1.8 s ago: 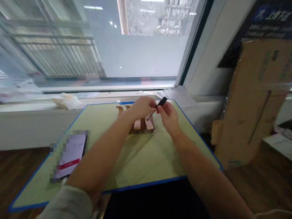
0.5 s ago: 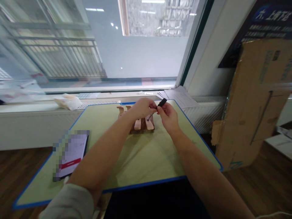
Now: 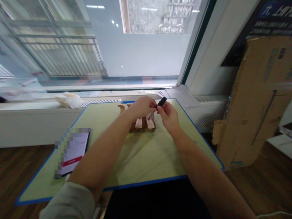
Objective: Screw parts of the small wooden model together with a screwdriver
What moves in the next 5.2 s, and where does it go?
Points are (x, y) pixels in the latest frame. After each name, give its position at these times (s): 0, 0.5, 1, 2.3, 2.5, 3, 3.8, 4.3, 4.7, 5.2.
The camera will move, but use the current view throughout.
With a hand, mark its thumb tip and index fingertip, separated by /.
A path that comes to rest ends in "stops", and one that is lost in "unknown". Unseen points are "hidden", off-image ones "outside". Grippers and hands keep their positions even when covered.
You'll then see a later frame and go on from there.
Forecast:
right hand: (157, 106)/(157, 105) (162, 103)/(160, 99) (160, 104)/(161, 102) (159, 105)/(158, 100) (158, 105)/(158, 101) (158, 106)/(157, 102) (160, 104)/(160, 95) (162, 102)/(163, 97) stops

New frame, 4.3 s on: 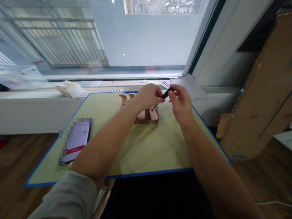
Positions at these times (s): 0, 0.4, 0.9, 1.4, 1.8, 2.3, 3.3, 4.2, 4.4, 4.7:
left hand: (164, 101)/(160, 99) (165, 101)/(161, 99) (165, 102)/(161, 101) (164, 102)/(162, 101) (163, 102)/(160, 104) (162, 101)/(159, 105) (163, 101)/(160, 100) stops
right hand: (168, 92)/(169, 85) (167, 92)/(168, 85) (168, 92)/(168, 87) (167, 93)/(167, 87) (165, 94)/(167, 89) (167, 92)/(166, 88) (165, 93)/(164, 91) stops

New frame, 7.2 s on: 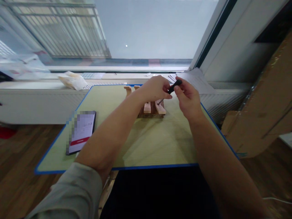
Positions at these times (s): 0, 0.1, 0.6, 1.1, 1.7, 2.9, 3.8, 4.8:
right hand: (175, 88)/(174, 77) (173, 88)/(173, 79) (174, 87)/(174, 86) (174, 88)/(172, 83) (175, 88)/(175, 79) (173, 88)/(173, 81) (172, 88)/(173, 81) (173, 89)/(175, 79)

